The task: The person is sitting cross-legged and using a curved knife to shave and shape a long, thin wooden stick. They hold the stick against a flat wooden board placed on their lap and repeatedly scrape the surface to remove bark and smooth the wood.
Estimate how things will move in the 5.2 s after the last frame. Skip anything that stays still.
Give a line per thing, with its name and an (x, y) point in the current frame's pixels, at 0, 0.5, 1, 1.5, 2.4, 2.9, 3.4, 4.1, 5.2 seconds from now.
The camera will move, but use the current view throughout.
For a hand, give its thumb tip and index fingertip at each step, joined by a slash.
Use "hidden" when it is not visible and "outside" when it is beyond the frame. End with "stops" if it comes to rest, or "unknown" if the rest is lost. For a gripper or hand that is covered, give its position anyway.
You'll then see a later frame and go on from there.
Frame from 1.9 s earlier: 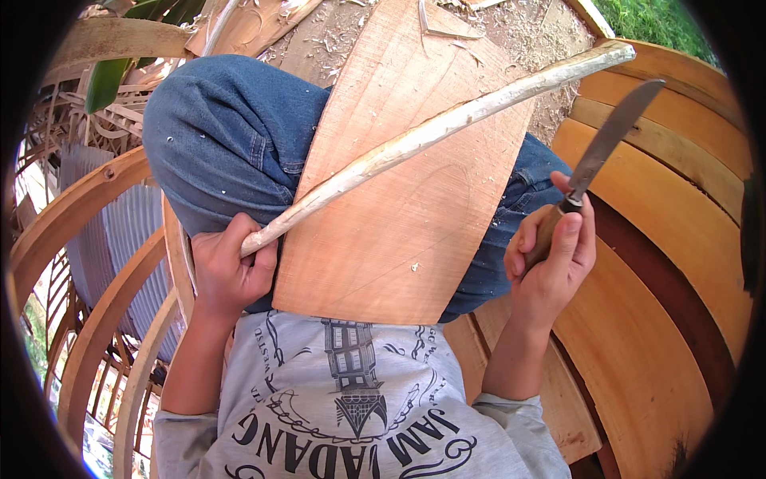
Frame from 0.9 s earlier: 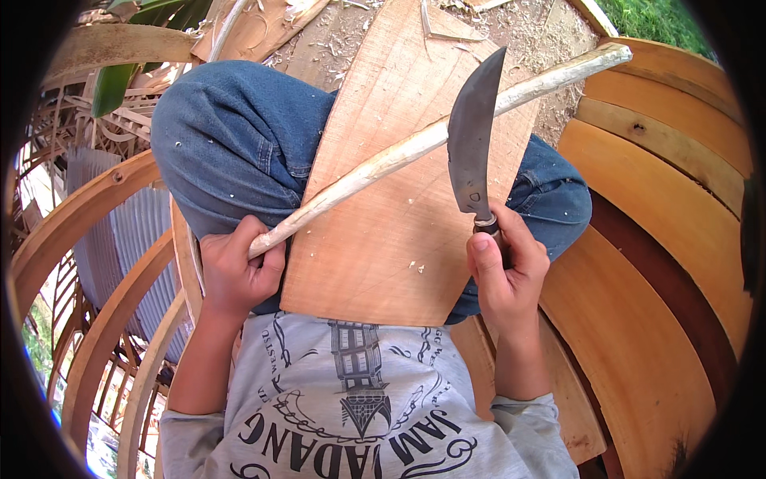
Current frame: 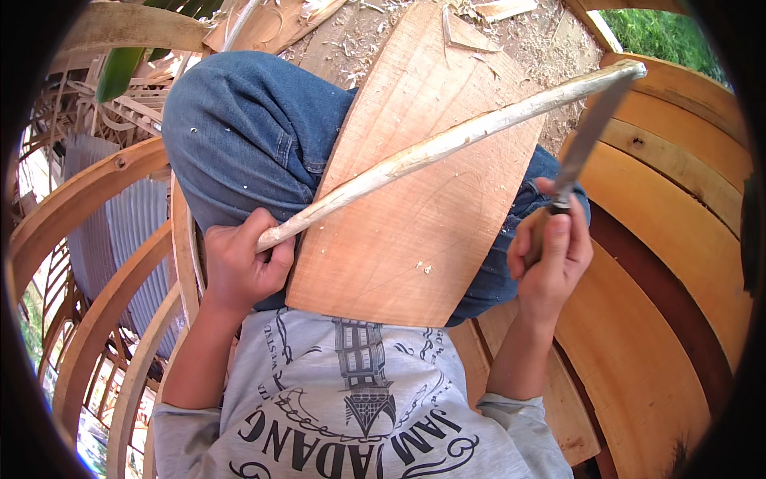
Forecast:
long pale wooden stick: (448, 141) (449, 136) (448, 144) (447, 147) (453, 136) (443, 141) (439, 140) (449, 118) (450, 106)
curved knife: (574, 162) (526, 165) (420, 207) (484, 180) (500, 171) (474, 168) (405, 207) (495, 152) (465, 141)
right hand: (530, 218)/(526, 188) (520, 226)/(516, 192) (466, 245)/(466, 214) (491, 240)/(497, 211) (500, 235)/(511, 200) (510, 227)/(509, 191) (449, 255)/(454, 220) (479, 219)/(492, 192) (476, 171)/(511, 195)

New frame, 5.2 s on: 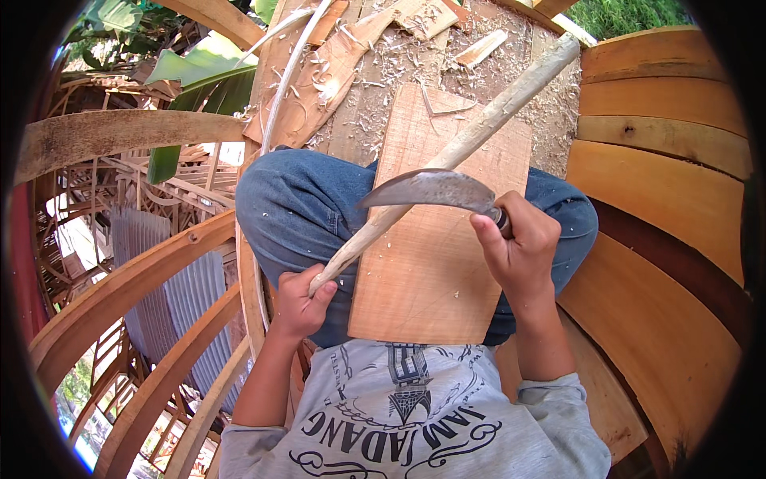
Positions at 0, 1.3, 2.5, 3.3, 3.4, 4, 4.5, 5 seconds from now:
long pale wooden stick: (445, 160) (431, 161) (440, 160) (453, 161) (432, 143) (403, 142) (415, 137) (413, 141)
curved knife: (452, 190) (489, 141) (502, 132) (637, 100) (655, 112) (434, 159) (426, 154) (420, 169)
left hand: (336, 280)/(323, 293) (336, 278)/(323, 291) (338, 280)/(322, 293) (331, 281)/(325, 288) (327, 279)/(322, 290) stops
right hand: (464, 211)/(499, 221) (493, 161)/(540, 187) (505, 139)/(552, 165) (617, 108)/(608, 154) (631, 119)/(620, 165) (439, 166)/(499, 179) (435, 168)/(487, 185) (436, 173)/(490, 184)

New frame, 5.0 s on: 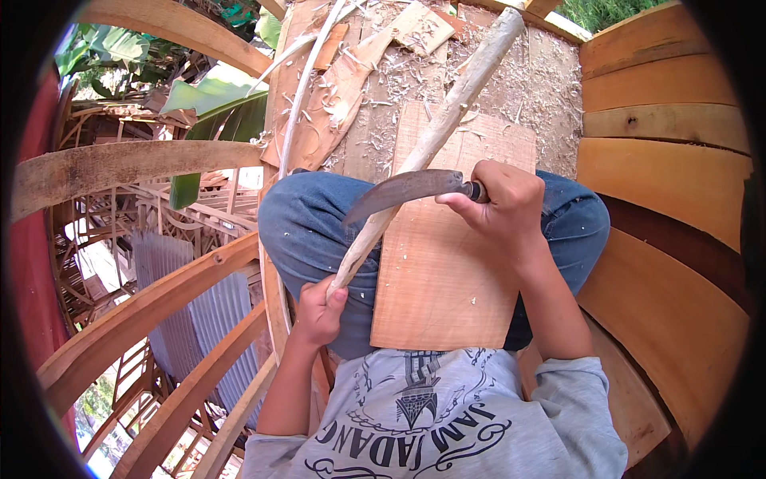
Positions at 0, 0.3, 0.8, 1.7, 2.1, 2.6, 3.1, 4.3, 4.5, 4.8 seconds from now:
long pale wooden stick: (421, 157) (419, 153) (431, 162) (438, 169) (428, 169) (422, 166) (412, 170) (404, 168) stops
curved knife: (427, 183) (435, 176) (484, 132) (449, 199) (484, 142) (473, 144) (470, 146) (448, 177) (455, 169) (472, 148)
left hand: (345, 288)/(347, 296) (346, 289)/(347, 294) (347, 290)/(346, 296) (348, 294)/(345, 300) (346, 291)/(343, 300) (344, 291)/(340, 301) (342, 292)/(337, 304) (340, 294)/(334, 304) (340, 291)/(334, 301) (344, 290)/(338, 298)
right hand: (442, 186)/(496, 192) (444, 186)/(492, 194) (469, 169)/(513, 179) (469, 186)/(510, 182) (470, 178)/(510, 176) (467, 172)/(503, 170) (466, 179)/(507, 172) (465, 184)/(498, 180) (469, 180)/(506, 179) (484, 157)/(525, 169)

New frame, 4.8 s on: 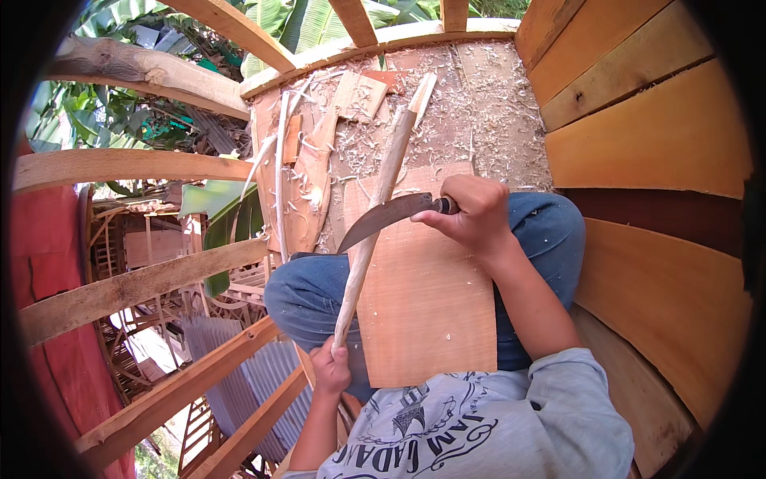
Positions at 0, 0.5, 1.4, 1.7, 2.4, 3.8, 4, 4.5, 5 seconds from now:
long pale wooden stick: (372, 230) (393, 232) (402, 227) (405, 230) (414, 233) (402, 224) (401, 227) (385, 224) (390, 223)
curved knife: (401, 210) (423, 194) (423, 188) (421, 197) (498, 141) (400, 240) (423, 195) (393, 242) (404, 227)
right hand: (411, 215)/(461, 207) (421, 204)/(473, 197) (413, 223)/(448, 211) (411, 226)/(449, 210) (481, 160)/(489, 188) (405, 249)/(454, 232) (423, 214)/(471, 203) (399, 255)/(445, 236) (402, 241)/(455, 222)

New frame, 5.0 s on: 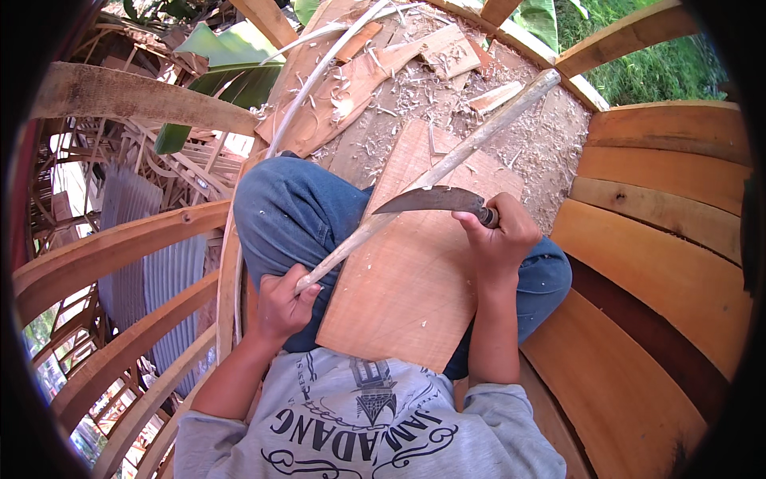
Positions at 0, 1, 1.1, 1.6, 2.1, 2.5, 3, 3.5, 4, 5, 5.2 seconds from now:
long pale wooden stick: (424, 183) (438, 198) (451, 222) (425, 188) (434, 189) (433, 194) (448, 212) (440, 204) (440, 201) (444, 204) (440, 199)
curved knife: (448, 199) (499, 181) (608, 168) (491, 165) (445, 197) (491, 170) (573, 182) (491, 192) (496, 185) (478, 198) (497, 177)
right hand: (442, 211)/(494, 224) (511, 191)/(526, 219) (590, 184)/(572, 217) (475, 192)/(508, 212) (452, 207)/(483, 216) (473, 197)/(501, 212) (505, 201)/(516, 214) (472, 211)/(495, 220) (478, 206)/(500, 215) (467, 209)/(491, 222) (473, 201)/(497, 210)

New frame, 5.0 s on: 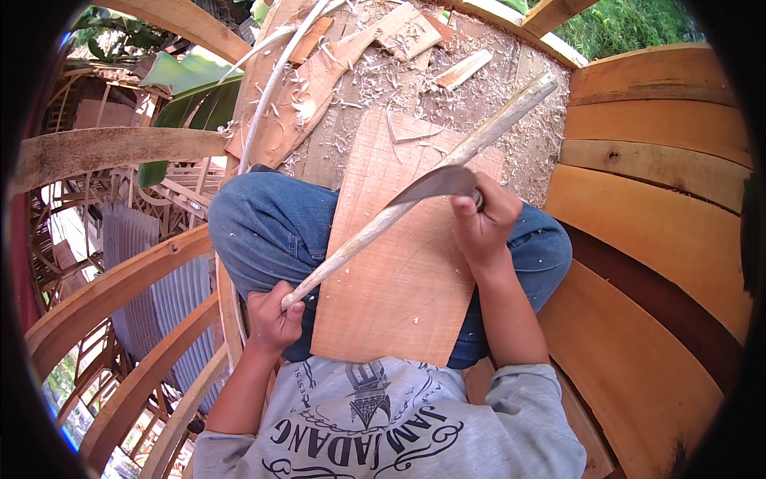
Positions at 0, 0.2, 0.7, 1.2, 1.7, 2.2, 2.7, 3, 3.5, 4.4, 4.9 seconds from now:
long pale wooden stick: (419, 192) (413, 188) (424, 195) (427, 190) (421, 195) (413, 185) (410, 190) (407, 185) (409, 186) (401, 182) (410, 189)
curved knife: (448, 182) (465, 155) (467, 173) (441, 199) (467, 176) (459, 165) (460, 168) (424, 192) (466, 163) (407, 214) (416, 207)
right hand: (435, 196)/(468, 205) (441, 186)/(472, 190) (433, 204)/(468, 196) (422, 220)/(463, 205) (457, 196)/(476, 202) (444, 199)/(461, 209) (451, 187)/(462, 191) (435, 207)/(450, 209) (448, 191)/(459, 204) (433, 211)/(447, 220) (427, 222)/(439, 225)

